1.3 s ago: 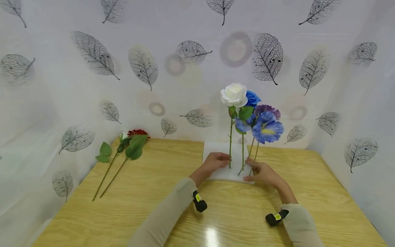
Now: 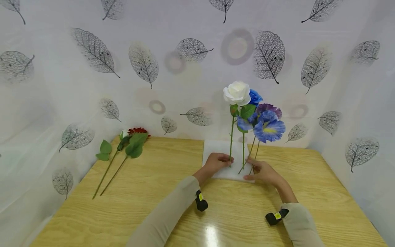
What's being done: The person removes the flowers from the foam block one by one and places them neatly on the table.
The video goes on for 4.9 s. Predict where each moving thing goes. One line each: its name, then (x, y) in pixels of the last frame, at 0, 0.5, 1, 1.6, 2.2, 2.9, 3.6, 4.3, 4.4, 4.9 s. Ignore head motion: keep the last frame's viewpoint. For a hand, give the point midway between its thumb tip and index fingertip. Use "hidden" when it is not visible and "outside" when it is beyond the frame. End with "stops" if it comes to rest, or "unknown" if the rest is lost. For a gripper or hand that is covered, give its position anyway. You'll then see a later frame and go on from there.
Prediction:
white rose with long green stem: (234, 115) (232, 115) (231, 114) (227, 116) (221, 112) (215, 108) (190, 109) (164, 116) (161, 118) (151, 132)
left hand: (233, 162) (233, 162) (233, 161) (233, 161) (230, 160) (212, 153) (180, 152) (148, 165) (145, 166) (131, 175)

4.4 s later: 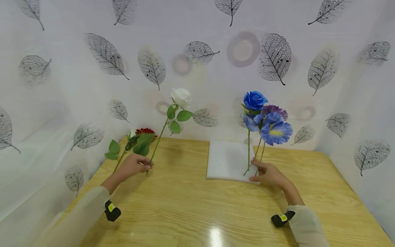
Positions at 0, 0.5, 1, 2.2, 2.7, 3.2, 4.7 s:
white rose with long green stem: (168, 119) (157, 132) (146, 140) (145, 144) (145, 146) (145, 148) (147, 153)
left hand: (152, 166) (138, 174) (125, 179) (122, 186) (122, 185) (123, 184) (120, 187)

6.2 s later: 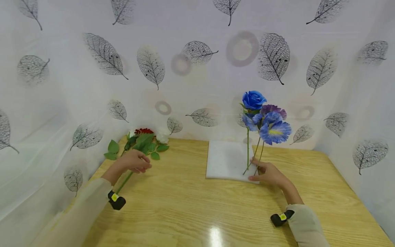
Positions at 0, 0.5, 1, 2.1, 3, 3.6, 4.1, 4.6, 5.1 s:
blue iris with thin stem: (262, 134) (262, 134) (262, 134) (262, 134) (262, 134) (262, 134) (261, 134) (264, 136) (258, 127)
left hand: (150, 165) (187, 154) (230, 162) (247, 173) (247, 172) (247, 172) (248, 172) (250, 171) (246, 168)

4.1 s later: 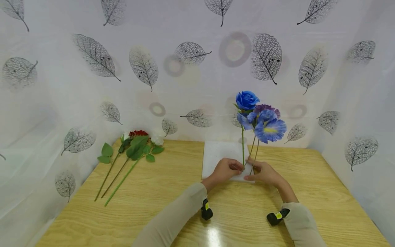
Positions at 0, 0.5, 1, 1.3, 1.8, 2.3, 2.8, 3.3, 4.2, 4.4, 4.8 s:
blue iris with thin stem: (256, 133) (259, 136) (253, 127) (246, 124) (240, 121) (233, 119) (212, 119) (194, 117) (174, 124) (172, 125) (169, 129)
left hand: (244, 171) (245, 171) (242, 168) (236, 164) (228, 162) (220, 159) (206, 157) (186, 157) (159, 166) (156, 169) (150, 173)

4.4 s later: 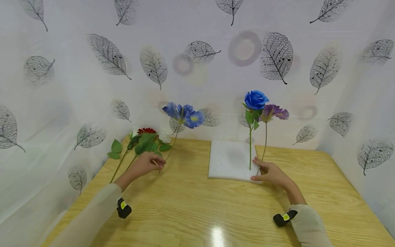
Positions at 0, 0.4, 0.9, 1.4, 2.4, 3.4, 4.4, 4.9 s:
blue iris with thin stem: (180, 123) (177, 127) (176, 135) (176, 141) (171, 145) stops
left hand: (164, 166) (157, 170) (154, 175) (154, 178) (150, 180) (145, 177) stops

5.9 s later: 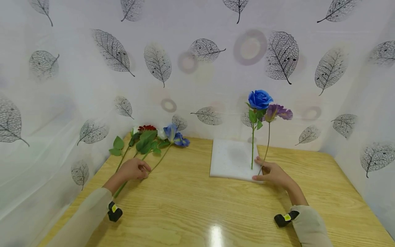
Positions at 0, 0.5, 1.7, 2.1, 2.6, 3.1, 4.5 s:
left hand: (149, 174) (149, 174) (154, 167) (168, 157) (198, 153) (230, 156) (254, 165)

